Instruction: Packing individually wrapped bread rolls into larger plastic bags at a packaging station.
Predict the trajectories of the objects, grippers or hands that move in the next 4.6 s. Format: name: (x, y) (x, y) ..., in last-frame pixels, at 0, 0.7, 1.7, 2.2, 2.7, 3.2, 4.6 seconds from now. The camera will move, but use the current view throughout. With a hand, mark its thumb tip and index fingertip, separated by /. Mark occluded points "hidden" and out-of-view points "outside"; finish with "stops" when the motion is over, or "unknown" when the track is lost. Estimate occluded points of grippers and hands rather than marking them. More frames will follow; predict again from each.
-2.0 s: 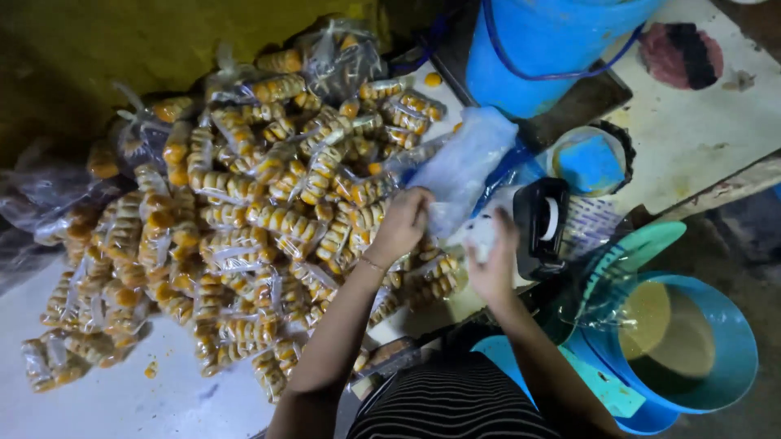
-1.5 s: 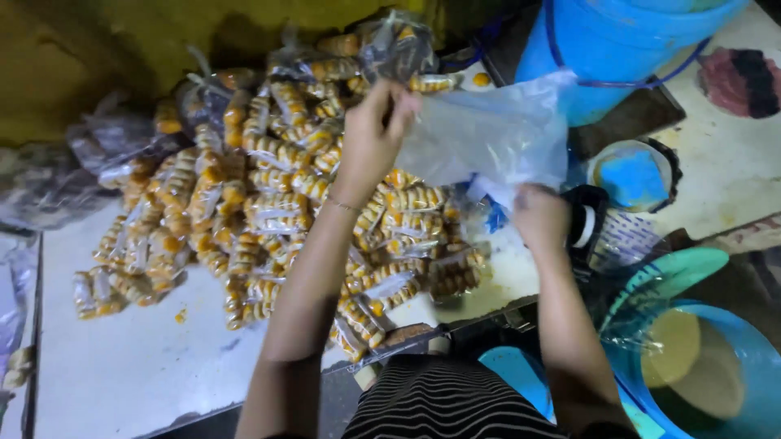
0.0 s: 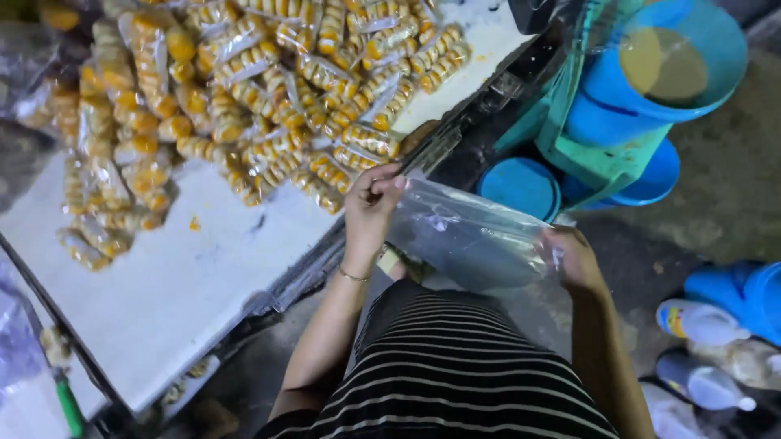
large clear plastic bag: (473, 238) (572, 379) (396, 176) (330, 92) (394, 247) (307, 257) (216, 258)
left hand: (403, 178)/(395, 166) (570, 338)/(555, 295) (314, 129)/(326, 132) (321, 164)/(321, 146) (325, 261)/(319, 247) (262, 301)/(248, 287) (160, 266)/(170, 251)
right hand: (548, 233)/(546, 239) (594, 289)/(597, 285) (443, 139)/(455, 137) (407, 97)/(421, 105) (455, 238)/(431, 245) (357, 225)/(343, 223) (184, 202)/(180, 187)

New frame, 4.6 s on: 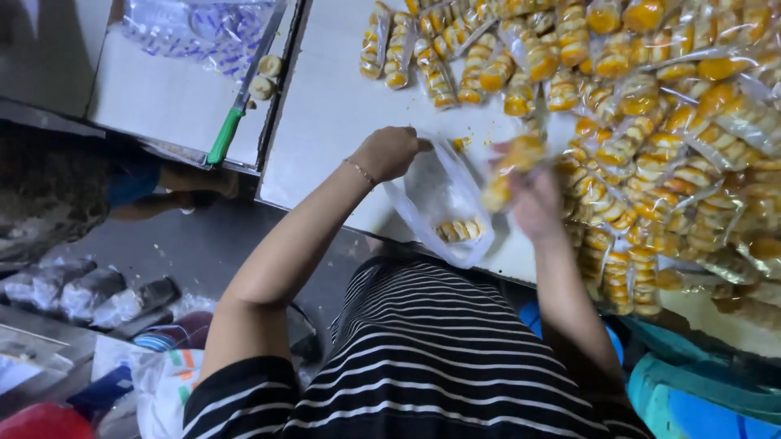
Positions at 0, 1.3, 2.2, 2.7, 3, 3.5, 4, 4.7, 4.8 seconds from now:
large clear plastic bag: (444, 205) (435, 183) (418, 177) (396, 176) (404, 177) (407, 180) (405, 182) (416, 178) (419, 178)
wrapped bread roll pack: (512, 171) (442, 199) hidden hidden hidden hidden hidden hidden hidden
wrapped bread roll pack: (476, 69) (476, 69) (476, 69) (476, 69) (476, 69) (476, 69) (476, 69) (418, 133) hidden
wrapped bread roll pack: (500, 66) (500, 66) (500, 66) (500, 66) (500, 66) (500, 66) (500, 66) (433, 164) hidden
left hand: (406, 154)/(424, 151) (399, 132)/(423, 129) (394, 116)/(427, 116) (354, 119)/(390, 110) (381, 129)/(399, 121) (384, 132)/(402, 120) (372, 122)/(404, 113) (370, 127)/(405, 100) (374, 128)/(416, 92)
right hand: (507, 168)/(513, 143) (445, 160)/(455, 135) (412, 175)/(410, 165) (391, 190)/(385, 170) (476, 100)/(480, 82) (480, 150)/(511, 113) (428, 216)/(423, 207) (413, 184)/(425, 118) (423, 183)/(400, 159)

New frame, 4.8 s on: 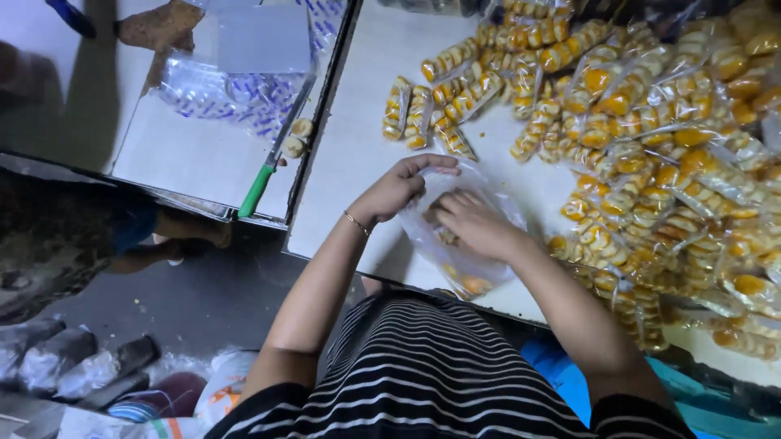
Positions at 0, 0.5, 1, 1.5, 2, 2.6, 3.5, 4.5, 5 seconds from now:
large clear plastic bag: (461, 234) (471, 235) (467, 238) (465, 256) (471, 258) (449, 273) (453, 245) (447, 245) (433, 248)
wrapped bread roll pack: (454, 140) (520, 137) hidden hidden hidden hidden hidden hidden hidden
wrapped bread roll pack: hidden hidden (470, 156) (470, 156) (507, 141) hidden hidden hidden hidden
wrapped bread roll pack: hidden hidden (485, 172) (485, 172) (485, 172) (485, 172) (446, 219) hidden hidden
wrapped bread roll pack: hidden hidden hidden (546, 173) (540, 201) (535, 223) hidden hidden hidden
wrapped bread roll pack: hidden hidden hidden (476, 127) (476, 127) (476, 127) (476, 127) (476, 127) (450, 138)
left hand: (419, 191)/(457, 161) (438, 180)/(465, 176) (441, 170)/(466, 162) (399, 212)/(433, 211) (419, 221)/(448, 202) (390, 244)/(430, 249) (416, 179)/(454, 162) (415, 184)/(452, 167) (401, 201)/(428, 186)
right hand: (457, 238)/(436, 216) (521, 152)/(523, 124) (452, 235)/(449, 237) (501, 319)/(473, 283) (471, 172)/(493, 127) (551, 219)/(530, 216) (436, 280)/(422, 237) (426, 219)/(427, 223) (450, 130)/(439, 121)

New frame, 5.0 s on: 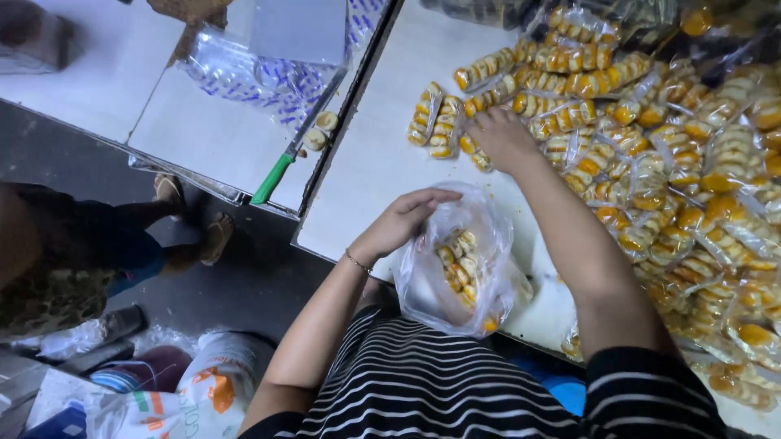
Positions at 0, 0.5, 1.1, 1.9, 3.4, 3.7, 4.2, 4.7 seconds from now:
large clear plastic bag: (461, 262) (509, 271) (517, 292) (521, 286) (492, 277) (521, 281) (538, 285) (541, 286)
wrapped bread roll pack: (481, 149) (474, 233) hidden hidden hidden hidden hidden hidden
wrapped bread roll pack: hidden (583, 165) (532, 171) (499, 268) hidden hidden hidden hidden
wrapped bread roll pack: hidden hidden (555, 105) (555, 105) (529, 104) (556, 161) (510, 246) hidden
wrapped bread roll pack: hidden hidden hidden hidden hidden hidden (615, 156) (537, 145)
left hand: (434, 210)/(463, 199) (475, 209)/(516, 185) (458, 222)/(501, 202) (485, 217)/(518, 193) (455, 233)/(474, 217) (489, 233)/(521, 214) (469, 244)/(531, 216) (476, 237)/(512, 220)
right hand: (482, 142)/(473, 131) (500, 290)/(487, 257) (516, 188)/(547, 150) (505, 296)/(513, 243) (518, 143)/(536, 89) (534, 169)/(566, 147) (535, 334)/(510, 301) (525, 175)/(546, 148)

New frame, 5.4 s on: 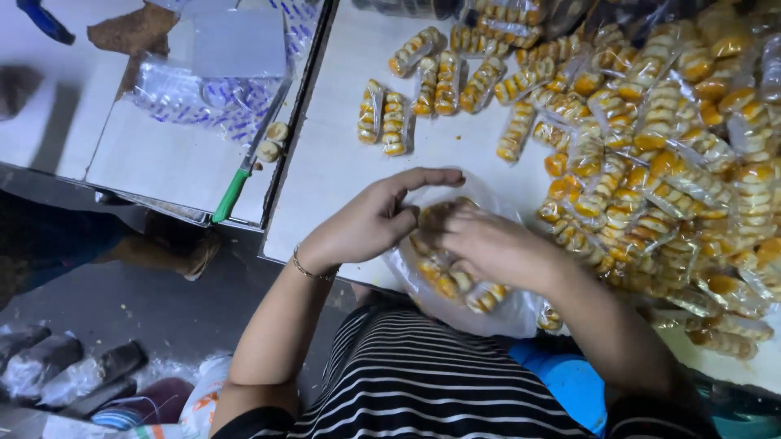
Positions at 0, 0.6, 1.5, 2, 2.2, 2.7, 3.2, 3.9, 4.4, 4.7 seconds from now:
large clear plastic bag: (464, 262) (444, 256) (482, 247) (478, 240) (487, 248) (469, 239) (457, 233) (446, 251) (442, 249) (448, 246)
wrapped bread roll pack: (515, 132) (478, 228) hidden hidden hidden hidden hidden hidden hidden hidden
left hand: (404, 213)/(454, 176) (421, 188)/(465, 154) (553, 134)/(554, 138) (465, 142)/(498, 152) (449, 157)/(462, 171) (396, 269)/(415, 168) (434, 236)/(449, 207) (429, 225)/(444, 193) (425, 243)/(446, 204) (462, 194)/(463, 201)
right hand: (459, 272)/(421, 242) (538, 216)/(528, 175) (562, 206)/(548, 206) (611, 297)/(597, 291) (676, 297)/(674, 288) (451, 296)/(543, 259) (506, 247)/(533, 241) (512, 263)/(523, 256) (499, 261)/(513, 251) (515, 260)/(520, 254)

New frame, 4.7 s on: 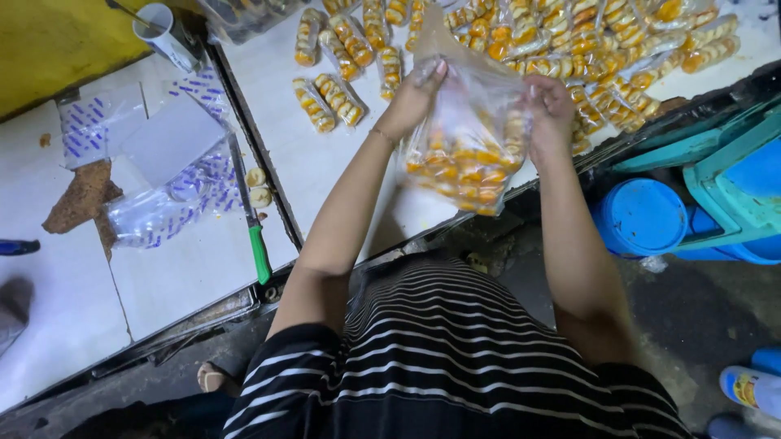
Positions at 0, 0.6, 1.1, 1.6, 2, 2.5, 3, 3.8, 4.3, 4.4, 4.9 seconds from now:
large clear plastic bag: (466, 128) (463, 139) (476, 125) (477, 125) (476, 129) (484, 128) (464, 157) (484, 112) (468, 72) (476, 62) (466, 141)
left hand: (445, 66)/(448, 83) (453, 88)/(473, 77) (451, 222)/(468, 196) (458, 197)/(461, 165) (456, 182)/(451, 147) (465, 164)/(459, 127) (424, 145)/(417, 130) (402, 155)/(411, 88) (438, 87)/(436, 13) (437, 81)/(448, 33) (448, 177)/(450, 185)
right hand: (524, 92)/(523, 85) (461, 91)/(470, 97) (494, 54)/(494, 76) (487, 58)/(491, 85) (486, 61)/(492, 88) (485, 70)/(488, 90) (453, 133)/(462, 137) (507, 79)/(492, 75) (503, 80)/(487, 76) (450, 103)/(445, 111) (471, 101)/(471, 93)

